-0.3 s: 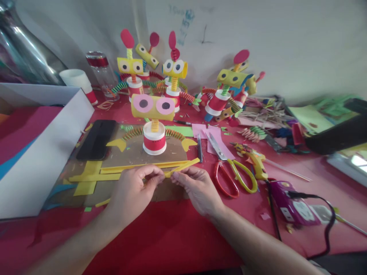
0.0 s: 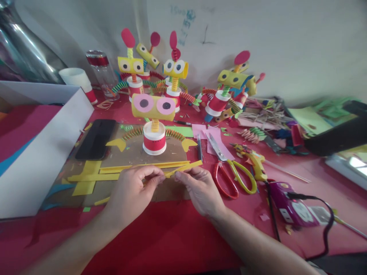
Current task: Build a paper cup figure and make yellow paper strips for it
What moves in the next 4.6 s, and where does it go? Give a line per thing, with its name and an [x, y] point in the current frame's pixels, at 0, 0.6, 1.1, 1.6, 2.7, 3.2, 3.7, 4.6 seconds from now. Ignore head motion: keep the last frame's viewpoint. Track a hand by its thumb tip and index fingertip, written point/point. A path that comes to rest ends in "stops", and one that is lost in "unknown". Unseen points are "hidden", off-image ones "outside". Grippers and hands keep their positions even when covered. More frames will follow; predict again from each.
narrow folded yellow paper strip: [166, 176] [165, 176] [165, 175] [168, 177] [165, 176] [165, 178] [171, 173] [164, 186]
left hand: [161, 175]/[164, 180] [162, 174]/[164, 181] [161, 173]/[163, 178] [165, 176]/[166, 183] [163, 175]/[163, 182] [160, 176]/[164, 180] [157, 198]/[172, 195] [165, 211]/[160, 217]
right hand: [177, 172]/[177, 174] [183, 167]/[185, 170] [199, 158]/[199, 161] [171, 177]/[171, 181] [197, 161]/[199, 163] [185, 172]/[183, 175] [186, 169]/[185, 174] [172, 213]/[169, 210]

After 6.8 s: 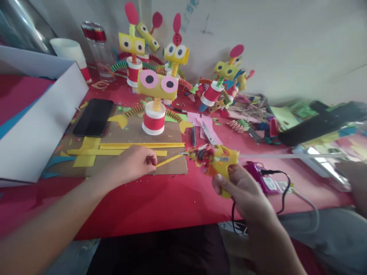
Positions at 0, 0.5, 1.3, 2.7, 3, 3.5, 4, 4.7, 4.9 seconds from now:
narrow folded yellow paper strip: [157, 166] [156, 165] [150, 169] [150, 169] [150, 169] [151, 169] [150, 169] [146, 171] [147, 171]
yellow hot glue gun: [221, 161] [190, 171] [186, 171] [202, 161] [209, 157] [210, 158] [192, 168] [175, 175] [178, 174]
left hand: [154, 168]/[154, 169] [154, 167]/[154, 168] [143, 169]/[148, 166] [148, 169]/[149, 167] [147, 169]/[149, 167] [148, 169]/[149, 167] [147, 169]/[149, 167] [141, 167]/[146, 168] [140, 167]/[145, 168]
right hand: [213, 173]/[218, 169] [187, 182]/[191, 179] [184, 181]/[187, 180] [199, 171]/[203, 167] [205, 165]/[208, 161] [207, 166]/[211, 163] [190, 178]/[193, 176] [177, 185]/[181, 184] [175, 185]/[179, 184]

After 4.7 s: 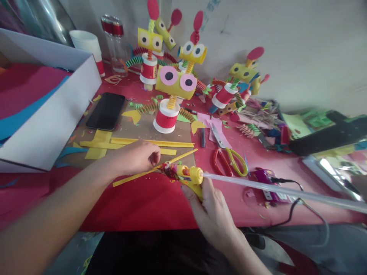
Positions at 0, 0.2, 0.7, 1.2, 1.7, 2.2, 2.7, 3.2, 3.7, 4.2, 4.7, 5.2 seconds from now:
narrow folded yellow paper strip: [156, 168] [157, 168] [156, 167] [161, 168] [171, 171] [199, 160] [190, 159] [186, 162] [198, 174] [165, 145] [173, 144] [142, 118]
yellow hot glue gun: [187, 175] [190, 173] [260, 146] [250, 146] [245, 145] stops
left hand: [151, 164]/[156, 165] [151, 163]/[155, 165] [154, 162]/[159, 165] [156, 166]/[158, 167] [168, 170]/[167, 171] [197, 161]/[191, 164] [189, 159]/[182, 165] [188, 160]/[181, 165] [195, 155]/[191, 160] [149, 115]/[143, 130] [177, 134]/[173, 137] [155, 113]/[149, 118]
right hand: [189, 185]/[192, 184] [187, 185]/[190, 184] [248, 147]/[248, 153] unknown

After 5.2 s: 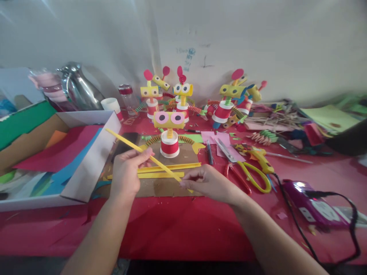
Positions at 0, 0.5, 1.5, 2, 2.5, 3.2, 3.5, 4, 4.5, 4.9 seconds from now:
narrow folded yellow paper strip: [146, 154] [176, 176] [138, 153] [150, 167] [155, 189] [152, 190] [163, 186] stops
wide yellow paper strip: [147, 176] [147, 176] [147, 176] [147, 176] [147, 176] [147, 176] [147, 176] [134, 199] [135, 202] [137, 200]
left hand: [155, 149]/[153, 152] [178, 165]/[175, 171] [144, 146]/[142, 151] [152, 158]/[151, 162] [132, 187]/[128, 182] [138, 196]/[146, 188] [159, 206]/[163, 194] [166, 207]/[165, 194] [171, 201]/[169, 192] [173, 204]/[173, 200]
right hand: [180, 182]/[182, 189] [175, 178]/[179, 187] [179, 179]/[185, 189] [184, 174]/[183, 172] [189, 186]/[188, 190] [183, 177]/[181, 175] [178, 175]/[176, 176] [195, 205]/[188, 208] [187, 205]/[183, 200] [184, 210]/[180, 204]

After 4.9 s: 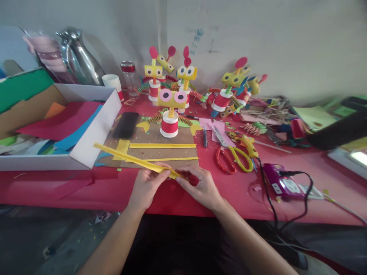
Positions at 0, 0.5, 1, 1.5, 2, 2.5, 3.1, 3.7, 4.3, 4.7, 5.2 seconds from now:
wide yellow paper strip: [140, 163] [153, 173] [156, 175] [164, 177] [155, 176] stops
left hand: [170, 170]/[170, 168] [126, 167]/[119, 161] [134, 179]/[145, 175] [165, 180]/[168, 181] [172, 177]/[170, 179] [171, 177]/[173, 177] [166, 179]/[173, 178] [147, 178]/[143, 181] [129, 177]/[123, 180] [114, 179]/[114, 179] [158, 199]/[159, 179]
right hand: [179, 176]/[176, 172] [188, 170]/[185, 169] [191, 176]/[182, 178] [185, 179]/[181, 181] [188, 176]/[189, 178] [200, 176]/[196, 176] [177, 192]/[173, 176] [172, 192]/[169, 177] [166, 194]/[161, 178] [167, 194]/[161, 179] [175, 195]/[174, 177]

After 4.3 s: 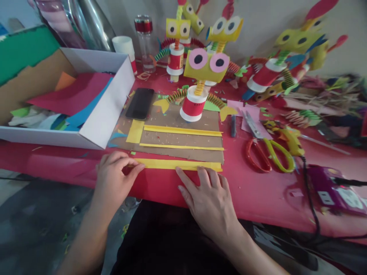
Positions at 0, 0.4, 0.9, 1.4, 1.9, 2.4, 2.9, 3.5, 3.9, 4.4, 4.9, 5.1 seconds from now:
wide yellow paper strip: [169, 164] [172, 165] [173, 163] [166, 173] [164, 174] [165, 175] [165, 174] [161, 174] [166, 176] [175, 176] [165, 174] [166, 174]
left hand: [143, 163]/[137, 165] [127, 163]/[127, 163] [174, 189]/[177, 169] [179, 193]/[184, 183] [192, 177]/[199, 172] [195, 179]/[204, 175] [191, 182]/[202, 178] [184, 179]/[190, 175] [180, 181]/[188, 177] [166, 181]/[178, 178] [147, 176]/[159, 169] [138, 173]/[149, 167]
right hand: [184, 185]/[178, 167] [185, 185]/[178, 168] [194, 188]/[194, 168] [210, 200]/[211, 180] [215, 176]/[209, 171] [220, 177]/[211, 179] [227, 183]/[213, 179] [196, 199]/[192, 176] stops

